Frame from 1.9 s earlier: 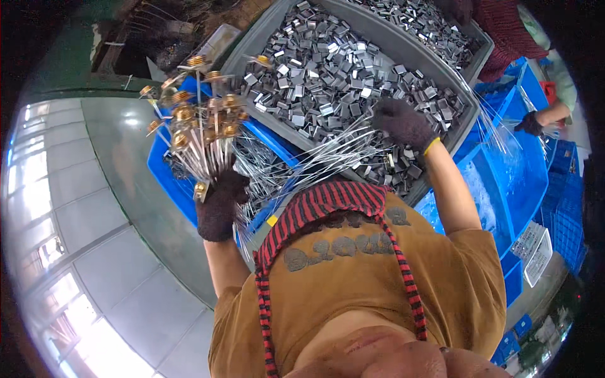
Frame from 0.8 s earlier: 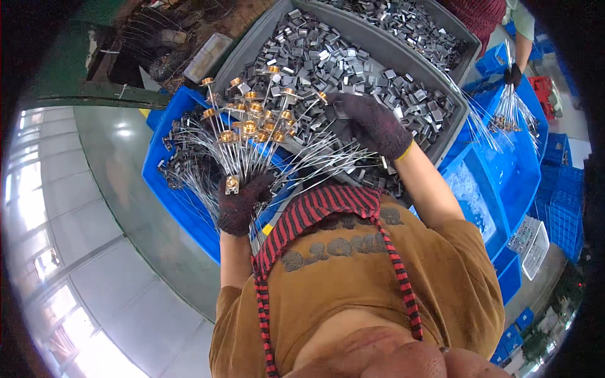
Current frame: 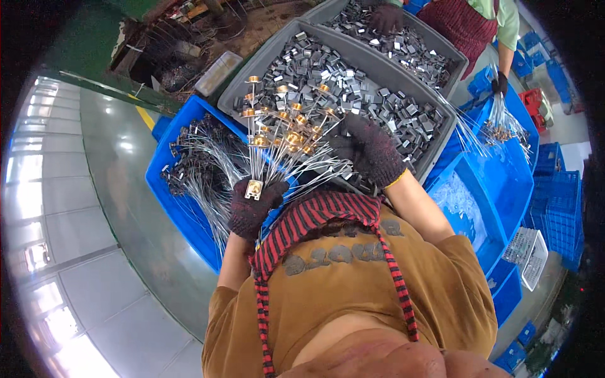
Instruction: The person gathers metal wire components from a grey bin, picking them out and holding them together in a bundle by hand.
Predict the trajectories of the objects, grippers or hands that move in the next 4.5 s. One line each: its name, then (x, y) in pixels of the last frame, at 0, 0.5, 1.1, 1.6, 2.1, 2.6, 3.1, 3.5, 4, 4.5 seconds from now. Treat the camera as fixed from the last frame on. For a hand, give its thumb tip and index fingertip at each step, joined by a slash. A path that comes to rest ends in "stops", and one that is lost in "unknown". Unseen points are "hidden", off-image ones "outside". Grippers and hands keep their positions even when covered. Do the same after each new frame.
bundle of brass-tipped wires: (282, 137) (306, 152) (224, 132) (267, 125) (258, 129) (264, 128) (269, 133) (271, 131) (290, 133) (290, 129)
left hand: (280, 186)/(281, 188) (286, 200)/(282, 191) (242, 180)/(245, 185) (278, 168)/(275, 167) (270, 173)/(268, 168) (278, 181)/(276, 168) (279, 184)/(276, 171) (283, 180)/(279, 170) (295, 173)/(291, 172) (295, 174)/(292, 169)
right hand: (346, 123)/(339, 127) (375, 141)/(367, 136) (385, 126)/(384, 120) (312, 104)/(314, 95) (356, 94)/(363, 91) (347, 120)/(340, 112) (312, 158)/(305, 149) (314, 145)/(306, 136) (326, 147)/(324, 150) (327, 148)/(328, 150)

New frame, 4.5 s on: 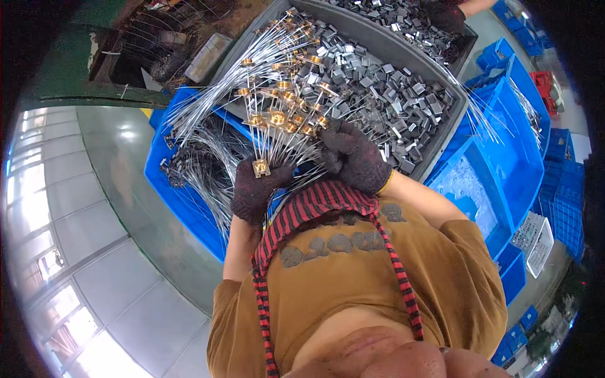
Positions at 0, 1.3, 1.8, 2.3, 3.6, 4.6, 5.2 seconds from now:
bundle of brass-tipped wires: (281, 121) (273, 119) (278, 114) (290, 115) (280, 108) (290, 113) (297, 114)
left hand: (289, 170)/(286, 163) (284, 169)/(281, 158) (288, 163)/(284, 154) (296, 162)/(292, 155) (294, 150)/(289, 142) (297, 159)/(292, 145) (298, 157)/(295, 147)
right hand: (322, 142)/(324, 142) (312, 139)/(312, 122) (319, 127)/(314, 119) (339, 138)/(333, 123) (358, 77)/(362, 72) (343, 130)/(332, 116) (332, 116)/(329, 111)

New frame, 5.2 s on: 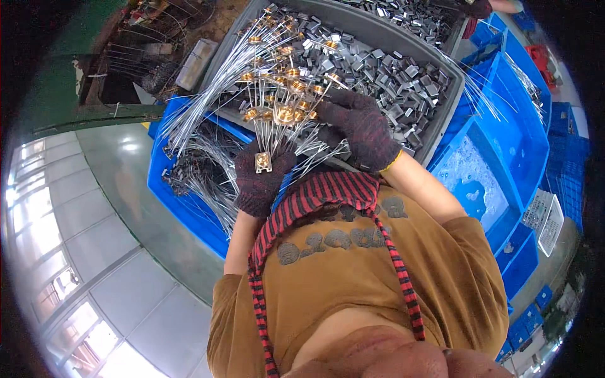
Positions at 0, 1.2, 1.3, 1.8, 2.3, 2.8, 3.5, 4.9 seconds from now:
left hand: (292, 156)/(287, 146) (295, 160)/(290, 149) (300, 163)/(294, 146) (299, 169)/(294, 157) (293, 162)/(290, 150) (293, 152)/(287, 140) (288, 168)/(282, 146) (293, 149)/(290, 140)
right hand: (321, 110)/(319, 105) (349, 144)/(346, 117) (343, 148)/(340, 119) (351, 130)/(339, 114) (364, 142)/(362, 141) (341, 72)/(345, 66) (338, 117)/(324, 106) (354, 46)/(355, 38)

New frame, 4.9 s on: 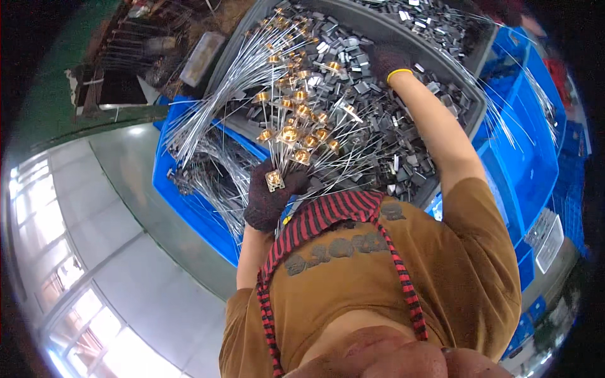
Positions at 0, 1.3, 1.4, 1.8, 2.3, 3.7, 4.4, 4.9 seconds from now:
bundle of brass-tipped wires: (296, 134) (285, 140) (292, 136) (287, 143) (282, 140) (291, 126) (300, 123) (298, 128)
left hand: (304, 176)/(300, 164) (294, 187)/(291, 170) (300, 184)/(296, 168) (299, 189)/(292, 170) (294, 191)/(290, 170) (300, 167)/(297, 154) (304, 171)/(296, 154) (303, 180)/(294, 161)
right hand: (369, 53)/(370, 44) (394, 75)/(387, 71) (372, 111)/(362, 101) (340, 170)/(327, 151) (332, 183)/(313, 161) (371, 145)/(374, 140) (386, 75)/(387, 65) (359, 142)/(348, 126)

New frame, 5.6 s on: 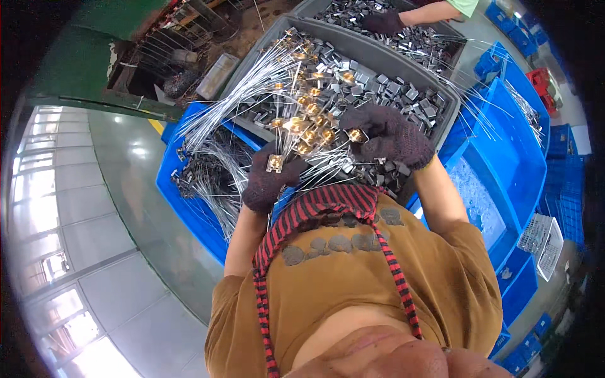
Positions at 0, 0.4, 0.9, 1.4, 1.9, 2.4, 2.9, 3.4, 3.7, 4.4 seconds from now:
bundle of brass-tipped wires: (302, 127) (292, 124) (311, 132) (337, 131) (339, 131) (348, 134) (349, 134) (353, 135) (296, 107) (303, 122)
single brass-tipped wire: (338, 146) (334, 152) (337, 180) (344, 218) (339, 227) (333, 230) (340, 223) (324, 227) hidden hidden
small silver metal cap: hidden hidden hidden (340, 202) (342, 211) (317, 213) (341, 213) (326, 216) hidden hidden
left hand: (300, 165)/(296, 154) (296, 161)/(295, 150) (301, 165)/(303, 157) (320, 173)/(323, 146) (314, 173)/(320, 158) (333, 178)/(340, 160) (331, 189)/(339, 161) (328, 170)/(331, 154) (306, 141)/(301, 136) (304, 153)/(298, 143)
right hand: (362, 155)/(344, 123) (359, 163)/(338, 136) (354, 176)/(329, 158) (348, 207)/(322, 200) (349, 207)/(326, 210) (330, 229)/(301, 230) (349, 216)/(330, 208) (328, 237)/(317, 226) (360, 139)/(354, 128) (349, 86)/(352, 75)

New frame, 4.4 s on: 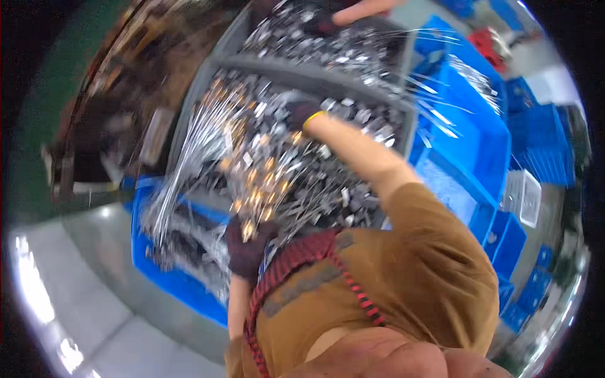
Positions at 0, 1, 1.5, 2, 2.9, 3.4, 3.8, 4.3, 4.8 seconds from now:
bundle of brass-tipped wires: (257, 189) (256, 187) (263, 197) (261, 200) (266, 193) (266, 194) (253, 193) (251, 197) (256, 207)
left hand: (269, 223)/(259, 213) (266, 225)/(258, 218) (274, 229)/(265, 216) (269, 236)/(264, 225) (275, 231)/(269, 223) (276, 232)/(268, 220) (261, 224)/(249, 210) (285, 219)/(277, 199) (286, 225)/(276, 204)
right hand: (291, 122)/(291, 108) (301, 186)/(296, 179) (325, 190)/(311, 176) (304, 207)/(289, 188) (325, 197)/(311, 186) (331, 211)/(317, 194) (314, 193)/(301, 174) (301, 201)/(296, 182) (317, 183)/(315, 168)

